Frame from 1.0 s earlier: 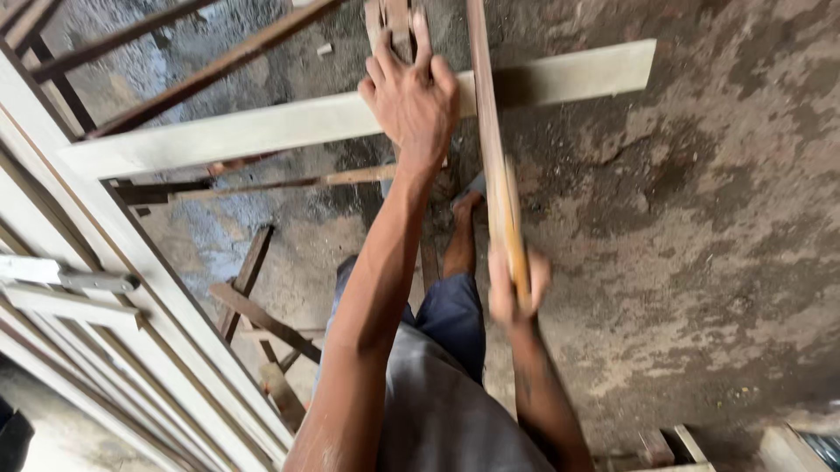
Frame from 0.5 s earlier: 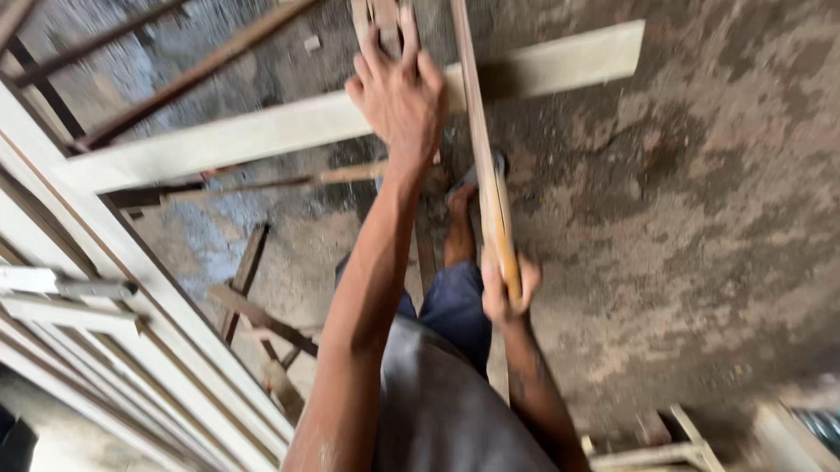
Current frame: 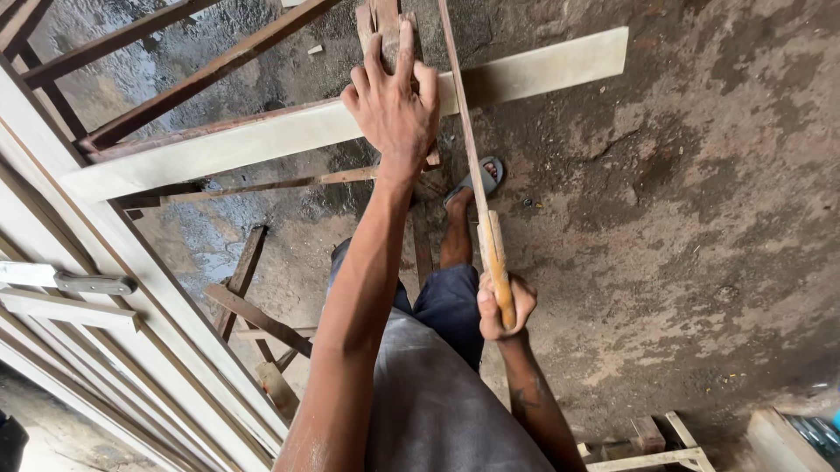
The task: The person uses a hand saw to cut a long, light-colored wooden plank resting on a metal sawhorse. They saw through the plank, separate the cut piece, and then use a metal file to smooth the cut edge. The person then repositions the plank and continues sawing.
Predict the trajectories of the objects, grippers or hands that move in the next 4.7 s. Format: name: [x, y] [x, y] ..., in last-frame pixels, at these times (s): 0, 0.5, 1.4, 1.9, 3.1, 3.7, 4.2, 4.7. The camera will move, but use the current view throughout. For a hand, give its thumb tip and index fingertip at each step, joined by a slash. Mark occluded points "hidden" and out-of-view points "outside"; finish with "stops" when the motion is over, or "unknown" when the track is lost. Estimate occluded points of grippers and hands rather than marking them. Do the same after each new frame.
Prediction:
hand saw with yellow wooden handle: [475, 177] [476, 165] [486, 184] [480, 198] [544, 153] [473, 161] [470, 160] [465, 171]
left hand: [418, 67]/[404, 22] [419, 66]/[405, 24] [420, 61]/[406, 21] [418, 61]/[405, 24] [416, 42]/outside [401, 60]/[390, 20] stops
right hand: [489, 293]/[491, 289] [481, 279]/[480, 274] [493, 295]/[493, 289] [489, 293]/[492, 290] [540, 286]/[541, 291] [498, 292]/[499, 292] [491, 288]/[490, 287] [494, 299]/[487, 289]

